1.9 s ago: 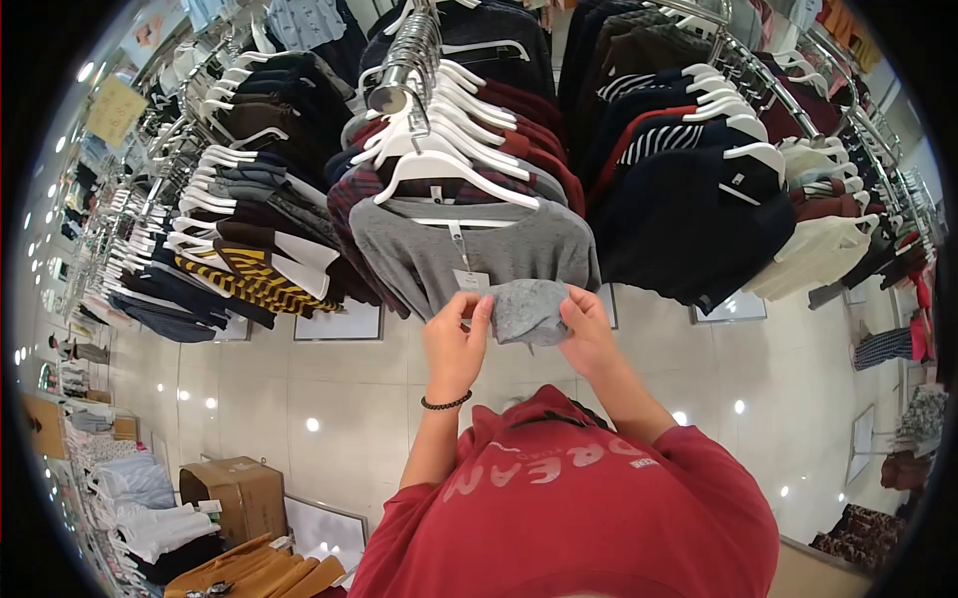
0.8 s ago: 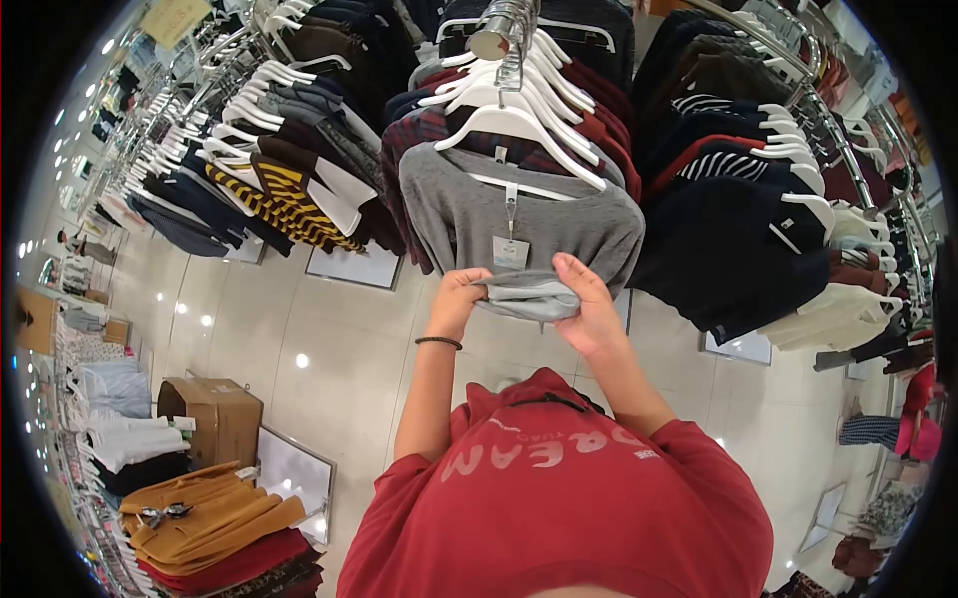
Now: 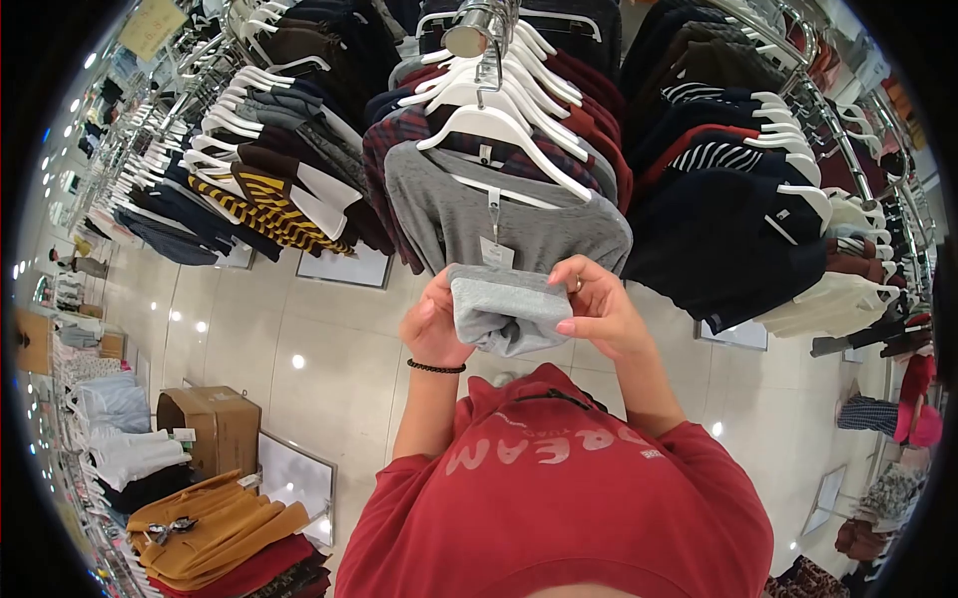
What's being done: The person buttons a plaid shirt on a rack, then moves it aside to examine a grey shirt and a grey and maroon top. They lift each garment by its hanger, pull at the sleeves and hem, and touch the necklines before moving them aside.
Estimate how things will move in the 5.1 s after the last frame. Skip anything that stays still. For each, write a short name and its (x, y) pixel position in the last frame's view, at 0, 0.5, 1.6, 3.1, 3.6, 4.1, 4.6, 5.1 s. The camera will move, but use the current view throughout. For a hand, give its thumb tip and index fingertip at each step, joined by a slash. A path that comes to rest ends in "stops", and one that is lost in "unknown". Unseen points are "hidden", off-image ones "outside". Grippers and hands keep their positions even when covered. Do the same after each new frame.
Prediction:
light grey speckled shirt on hanger: (509, 236) (507, 227) (511, 240) (544, 242) (518, 240) (506, 237) (504, 245) (497, 251)
left hand: (423, 307)/(468, 270) (408, 286)/(434, 254) (531, 370)/(541, 361) (547, 257)/(558, 211) (495, 223)/(496, 190) (489, 241)/(485, 219) (493, 266)/(498, 244) (401, 189)/(388, 159)
right hand: (558, 329)/(555, 280) (576, 284)/(573, 232) (589, 267)/(593, 254) (671, 296)/(673, 285) (619, 258)/(621, 245) (520, 246)/(517, 216) (529, 257)/(523, 243) (591, 179)/(602, 154)

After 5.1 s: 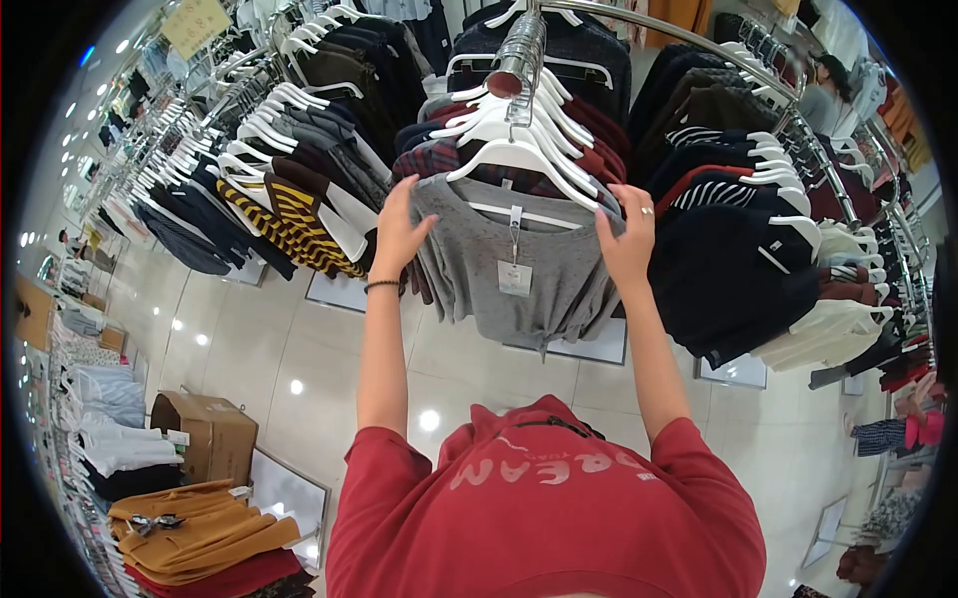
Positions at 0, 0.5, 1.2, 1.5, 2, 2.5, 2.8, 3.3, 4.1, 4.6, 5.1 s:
light grey speckled shirt on hanger: (516, 272) (524, 276) (554, 212) (552, 199) (531, 205) (536, 200) (539, 200) (541, 206) (555, 183) (541, 194) (522, 207)
left hand: (432, 213)/(422, 183) (432, 198)/(427, 184) (429, 240)/(435, 233) (399, 277)/(409, 271) (365, 302)/(377, 312) (440, 275)/(425, 252) (411, 208)/(388, 183) (424, 241)/(420, 238) (410, 330)/(415, 334) (407, 332)/(400, 292) (351, 314)/(362, 320)
right hand: (602, 211)/(611, 189) (609, 195)/(619, 187) (706, 85)/(713, 83) (716, 62)/(724, 57) (695, 55)/(704, 50) (672, 52)/(677, 42) (681, 70)/(686, 56) (723, 63)/(729, 52) (748, 56)/(758, 53) (740, 56)/(751, 58) (713, 62)/(730, 57)

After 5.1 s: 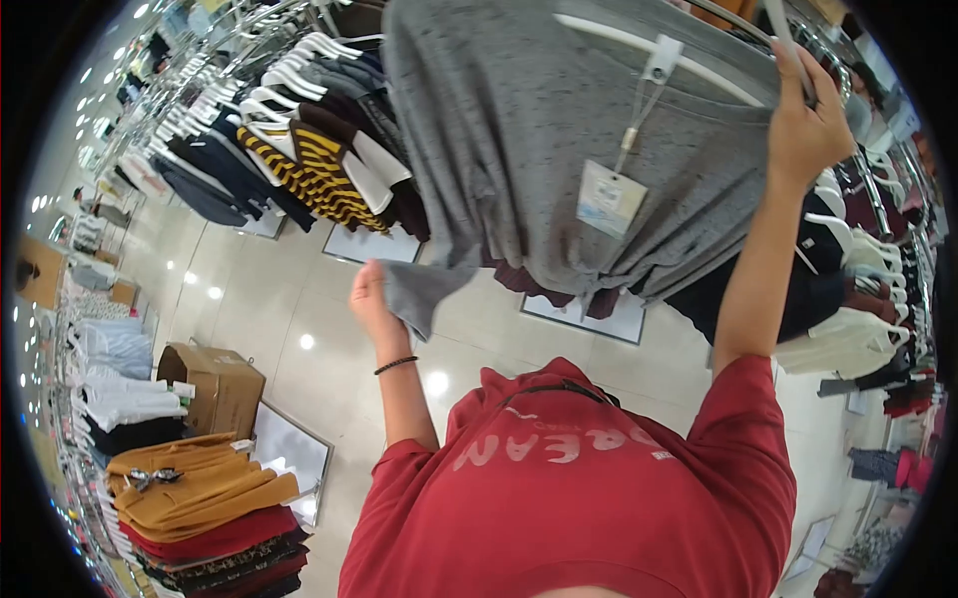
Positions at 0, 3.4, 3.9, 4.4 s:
light grey speckled shirt on hanger: (576, 157) (754, 261) (760, 247) (769, 262)
left hand: (374, 262)/(385, 269) (429, 274)/(438, 278) (341, 258)/(365, 252) (328, 277)/(351, 266)

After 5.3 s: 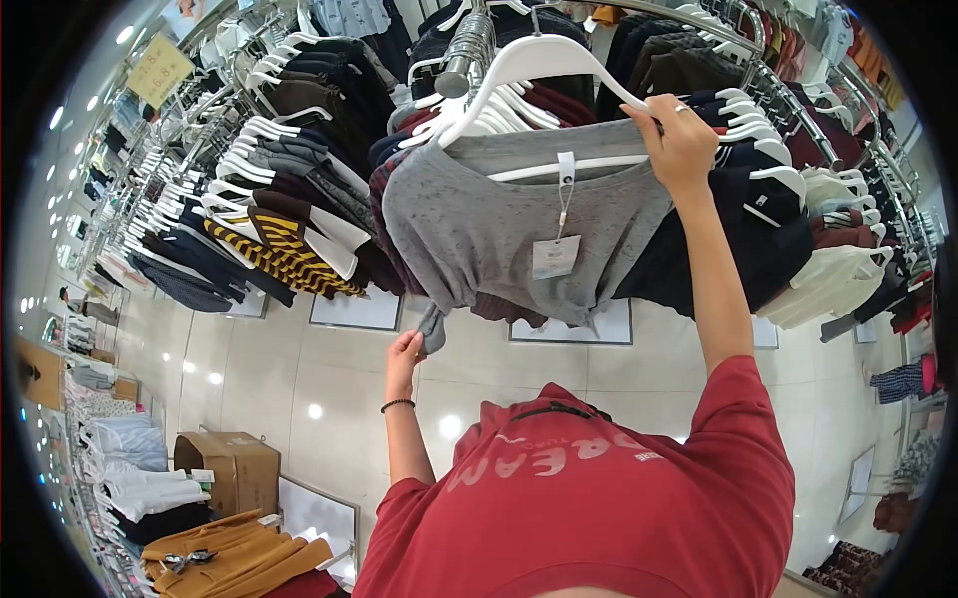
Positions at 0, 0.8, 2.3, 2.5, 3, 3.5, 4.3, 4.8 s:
light grey speckled shirt on hanger: (524, 232) (494, 222) (541, 197) (547, 208) (511, 254) (486, 271) (479, 264) (460, 249)
red and navy plaid shirt on hanger: (383, 209) (383, 209) (383, 209) (383, 209) (383, 209) (383, 209) (522, 216) (536, 258)
left hand: (419, 333)/(424, 331) (417, 295)/(405, 281) (383, 361)/(376, 367) (394, 362)/(389, 363) (419, 368)/(421, 377) (447, 394)/(448, 405) (494, 313)/(476, 303) (572, 236)/(560, 242)
right hand: (625, 107)/(649, 110) (592, 90)/(612, 90) (708, 115)/(714, 121) (710, 134)/(717, 140) (577, 163)/(596, 160) (536, 201)/(551, 195) (566, 257)/(594, 207) (587, 253)/(576, 242)

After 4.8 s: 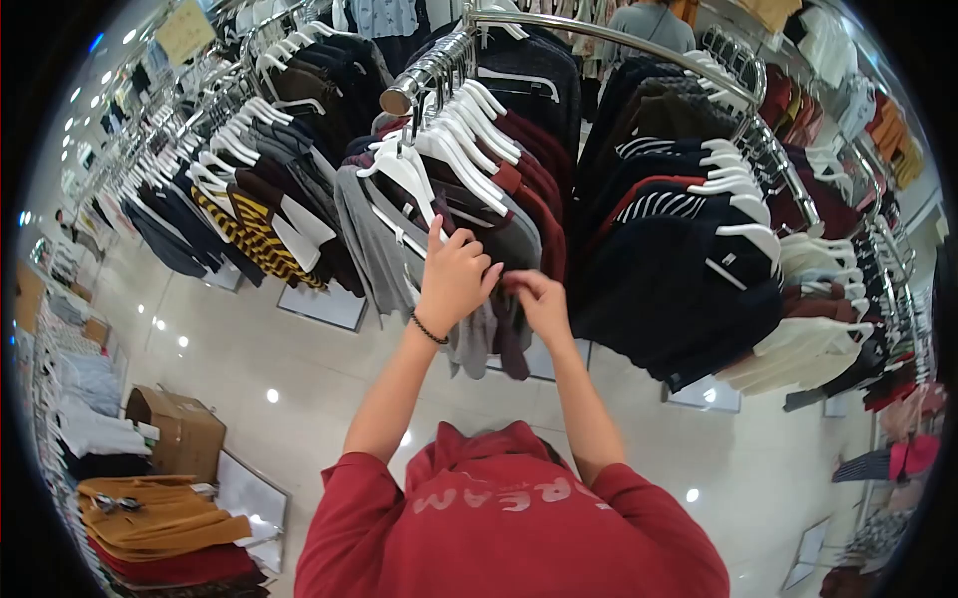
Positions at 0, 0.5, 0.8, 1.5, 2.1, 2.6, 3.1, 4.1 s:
light grey speckled shirt on hanger: (392, 262) (384, 253) (384, 241) (380, 234) (419, 242) (372, 206) stops
red and navy plaid shirt on hanger: (476, 284) (454, 328) (454, 326) (457, 325) (497, 323) (361, 171) (361, 171) hidden
grey top with maroon trim on hanger: (521, 239) (493, 286) (486, 301) (582, 293) (706, 367) (567, 318) (474, 317) (457, 254)
left hand: (496, 267)/(483, 270) (461, 287)/(447, 291) (463, 286)/(452, 287) (457, 293)/(445, 294) (504, 258)/(498, 252) (462, 368)/(478, 355) (379, 317)/(384, 310) (358, 418)/(370, 412)
right hand: (519, 287)/(508, 273) (489, 228)/(495, 210) (463, 213)/(473, 205) (688, 248)/(697, 246) (871, 323)/(875, 313) (736, 228)/(743, 222) (593, 207)/(605, 192) (627, 170)/(637, 171)

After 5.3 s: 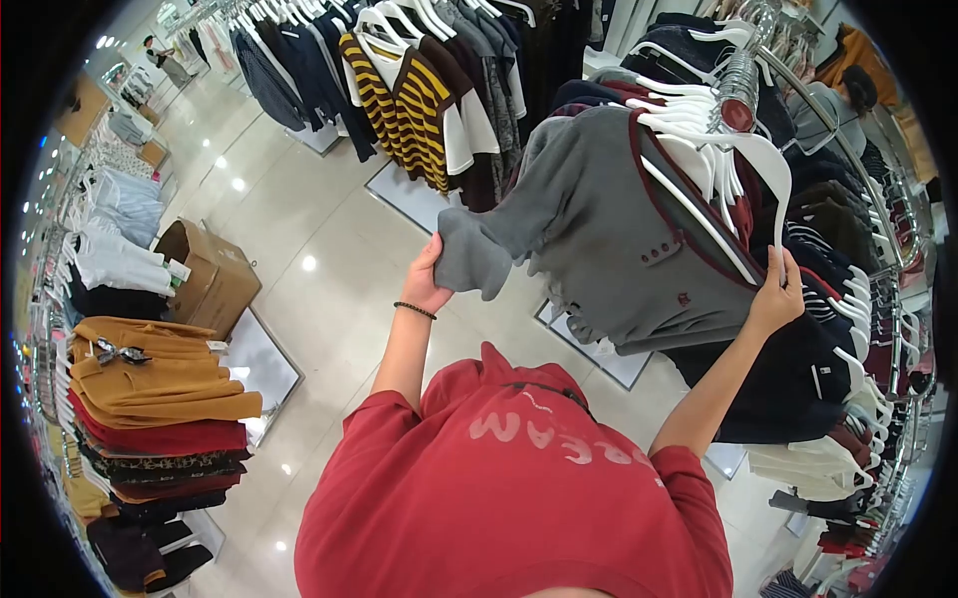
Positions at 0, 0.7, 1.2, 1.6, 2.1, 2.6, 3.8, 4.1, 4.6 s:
grey top with maroon trim on hanger: (629, 247) (612, 266) (614, 254) (594, 264) (592, 249) (589, 260) (537, 297) (540, 288) (509, 289)
left hand: (433, 234)/(461, 225) (421, 276)/(428, 256) (397, 257)/(402, 266) (339, 262)/(353, 258) (317, 279)/(333, 278) (295, 268)/(313, 277) (506, 144)/(490, 127) (532, 111)/(497, 106) (474, 117)/(416, 131)
right hand: (775, 248)/(781, 247) (743, 264)/(751, 264) (747, 262)/(753, 266) (744, 270)/(750, 269) (763, 269)/(769, 274) (748, 270)/(761, 271) (708, 235)/(735, 237) (716, 226)/(747, 227) (674, 247)/(705, 241)

